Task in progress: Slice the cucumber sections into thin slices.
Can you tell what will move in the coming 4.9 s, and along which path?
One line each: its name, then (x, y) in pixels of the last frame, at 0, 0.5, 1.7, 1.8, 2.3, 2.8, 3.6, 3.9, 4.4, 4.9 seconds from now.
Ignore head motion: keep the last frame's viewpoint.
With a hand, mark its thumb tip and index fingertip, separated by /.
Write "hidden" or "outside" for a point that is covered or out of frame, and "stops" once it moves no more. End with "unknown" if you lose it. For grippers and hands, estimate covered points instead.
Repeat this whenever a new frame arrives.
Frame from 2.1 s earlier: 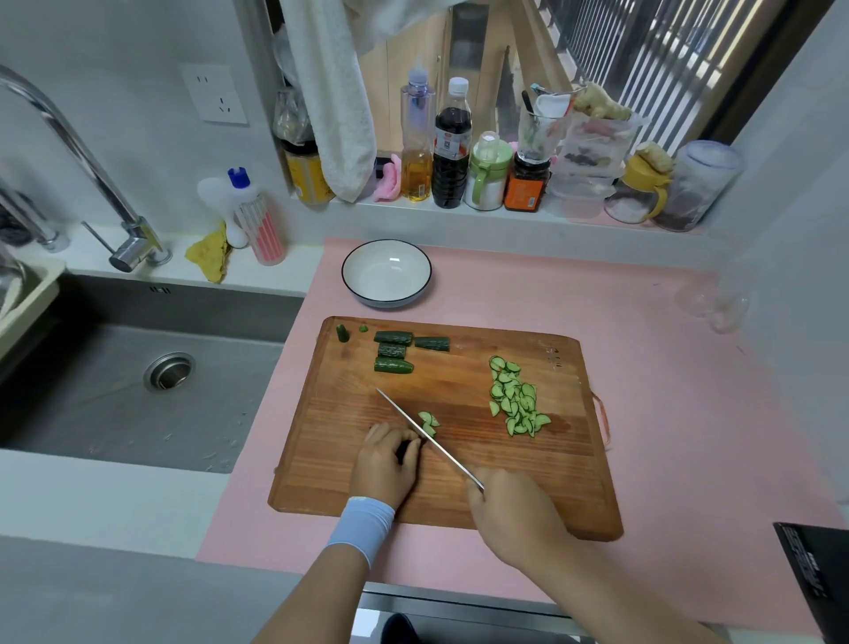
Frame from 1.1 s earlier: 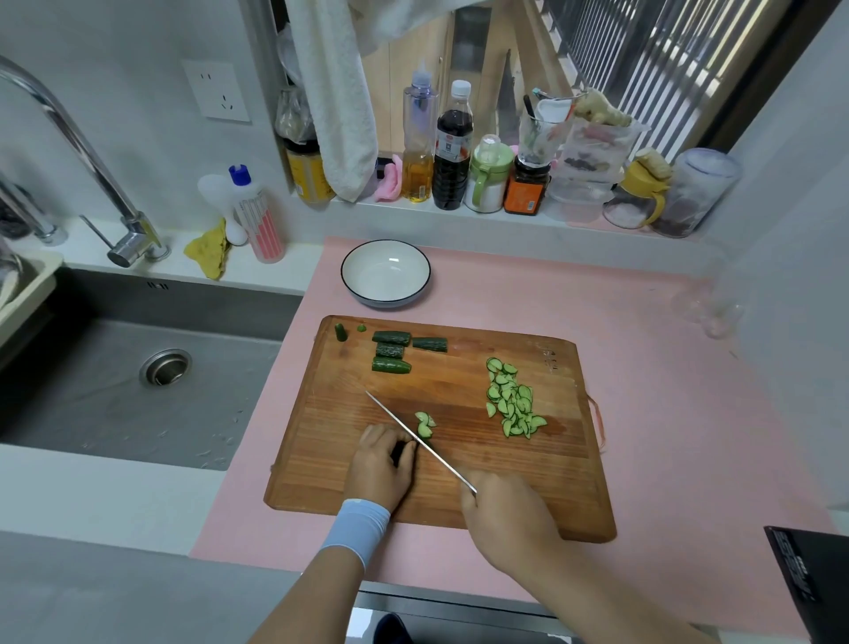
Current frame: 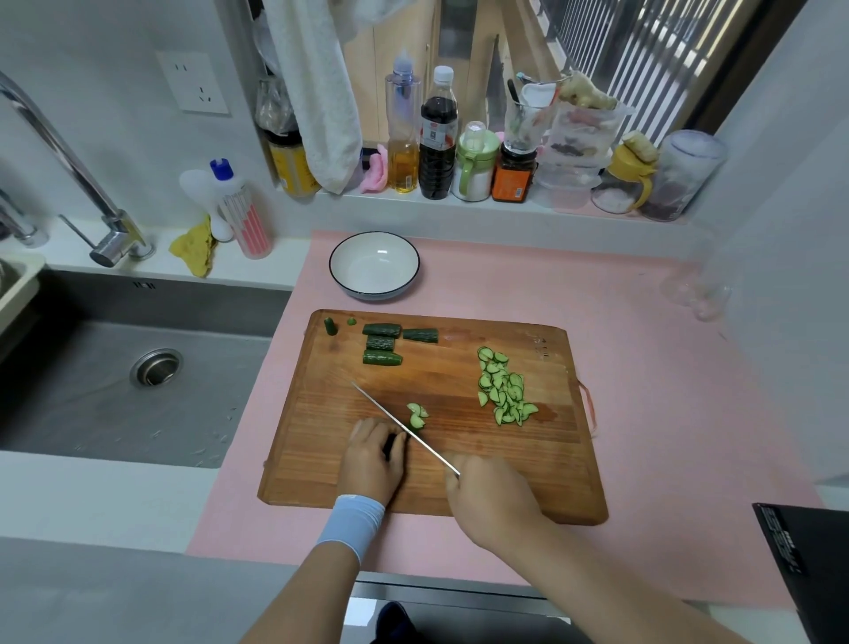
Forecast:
right hand: (452, 469)/(459, 490) (448, 465)/(445, 483) (446, 468)/(448, 487) (449, 469)/(446, 489) (442, 462)/(447, 485) (447, 462)/(456, 489) (439, 461)/(442, 483) (453, 470)/(465, 500) (442, 465)/(445, 489) (446, 466)/(456, 494)

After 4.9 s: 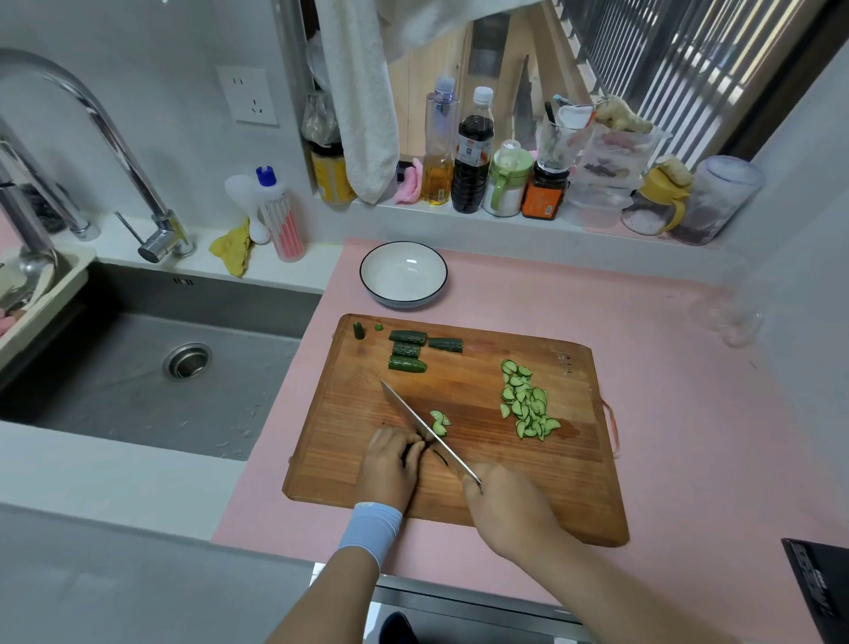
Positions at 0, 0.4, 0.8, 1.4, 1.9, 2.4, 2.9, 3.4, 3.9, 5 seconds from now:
steel cleaver with dark handle: (435, 440) (438, 440) (429, 435) (433, 437) (426, 432) (438, 422) (489, 389) (495, 421) (501, 432) (474, 416)
left hand: (417, 446)/(416, 446) (418, 445)/(418, 446) (417, 448)/(418, 445) (417, 447)/(417, 446) (417, 447)/(417, 447) (422, 446)/(423, 442) (480, 428)/(485, 424) (453, 371)/(458, 373) (476, 387)/(496, 393) (379, 391)/(397, 372)
right hand: (469, 474)/(478, 503) (470, 476)/(479, 506) (460, 470)/(459, 489) (466, 475)/(473, 506) (459, 469)/(466, 497) (471, 456)/(480, 486) (518, 419)/(523, 451) (555, 481)/(536, 450) (563, 490)/(540, 459) (526, 439)/(510, 425)

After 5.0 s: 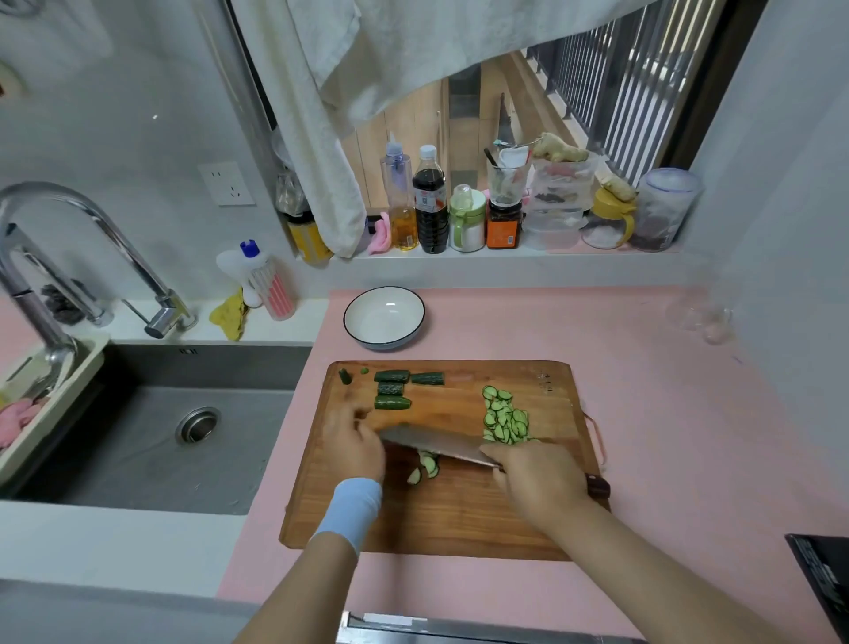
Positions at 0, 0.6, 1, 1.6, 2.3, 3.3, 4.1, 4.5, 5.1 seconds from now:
steel cleaver with dark handle: (446, 445) (459, 440) (452, 454) (477, 408) (464, 394) (417, 450) (409, 459) (417, 460) (411, 453)
tapered dark green cucumber section: (428, 378) (428, 378) (428, 378) (428, 378) (435, 402) (410, 469) stops
small bunch of cucumber slices: (426, 466) (440, 452) (476, 452) hidden hidden (479, 427) (479, 427) (479, 427) hidden
left hand: (357, 432)/(372, 412) (397, 467)/(412, 443) (385, 469)/(398, 448) (408, 399)/(417, 380) (431, 405)/(431, 396) (414, 468)/(409, 467) (413, 473)/(415, 454) (414, 472)/(416, 454) (411, 464)/(415, 463)
right hand: (496, 462)/(482, 450) (495, 475)/(491, 500) (480, 483)/(467, 497) (505, 437)/(491, 456) (488, 422)/(481, 442) (450, 468)/(438, 459) (456, 511)/(445, 484) (458, 481)/(447, 472) (446, 470)/(435, 454)

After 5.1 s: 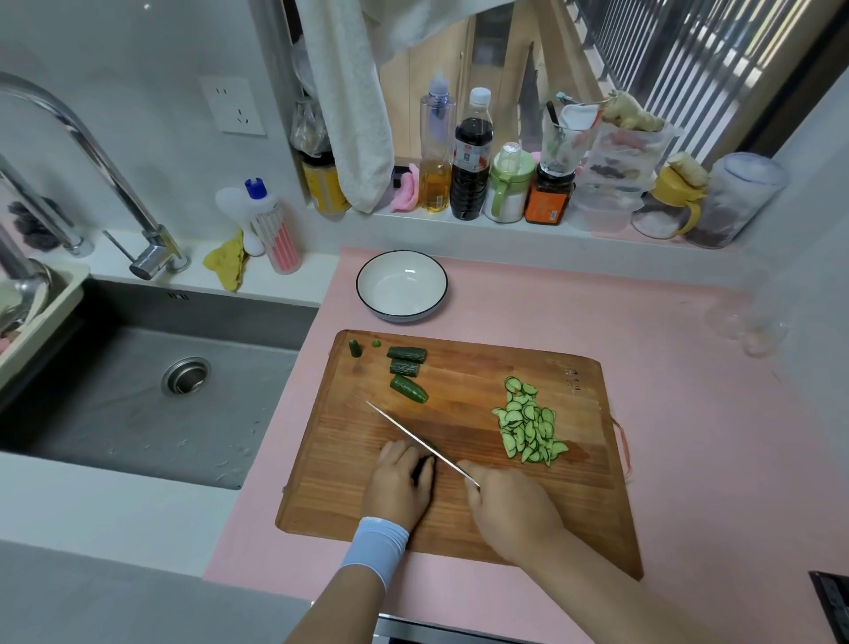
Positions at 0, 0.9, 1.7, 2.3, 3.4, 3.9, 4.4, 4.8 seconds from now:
right hand: (468, 472)/(455, 451) (468, 478)/(454, 458) (477, 486)/(461, 467) (472, 486)/(457, 465) (477, 493)/(462, 475) (471, 487)/(466, 492) (474, 488)/(459, 477) (473, 494)/(463, 493)

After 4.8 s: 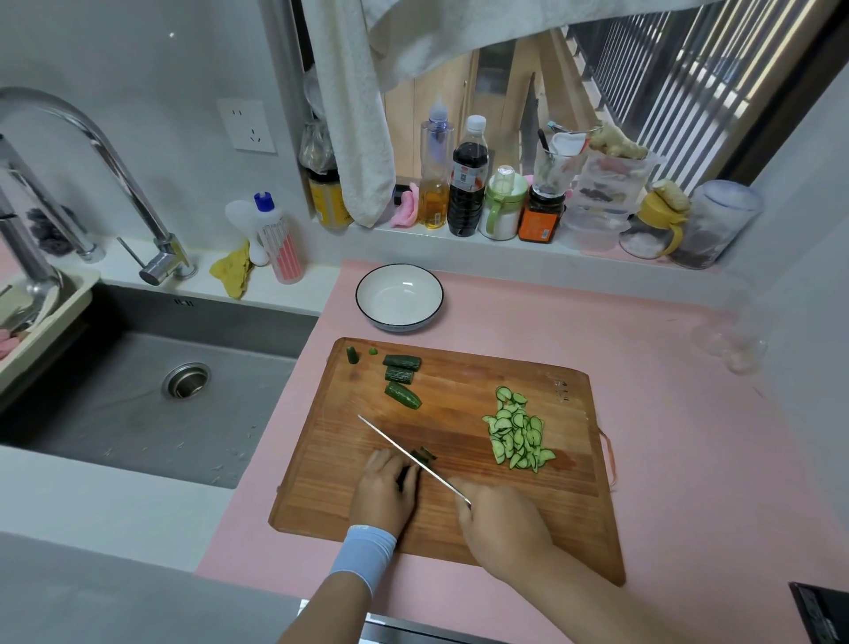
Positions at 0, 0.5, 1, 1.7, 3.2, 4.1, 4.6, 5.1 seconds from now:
left hand: (412, 472)/(413, 466) (409, 473)/(411, 471) (408, 474)/(411, 466) (409, 474)/(409, 474) (406, 477)/(408, 472) (403, 480)/(405, 475) stops
right hand: (460, 494)/(451, 494) (459, 492)/(456, 505) (462, 497)/(450, 494) (460, 493)/(455, 506) (466, 504)/(462, 517) (464, 508)/(457, 514) (454, 505)/(445, 505) (463, 508)/(461, 524)

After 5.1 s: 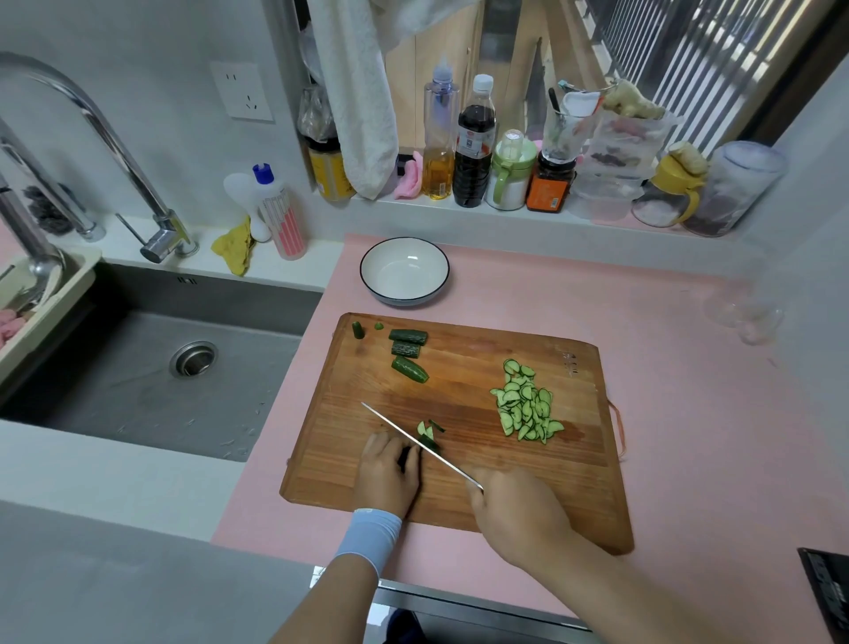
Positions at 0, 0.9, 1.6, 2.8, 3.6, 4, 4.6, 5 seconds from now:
right hand: (473, 478)/(471, 493) (464, 473)/(458, 484) (465, 477)/(467, 497) (457, 476)/(457, 495) (458, 480)/(466, 502) (456, 478)/(459, 497) (461, 486)/(467, 511) (451, 477)/(460, 500)

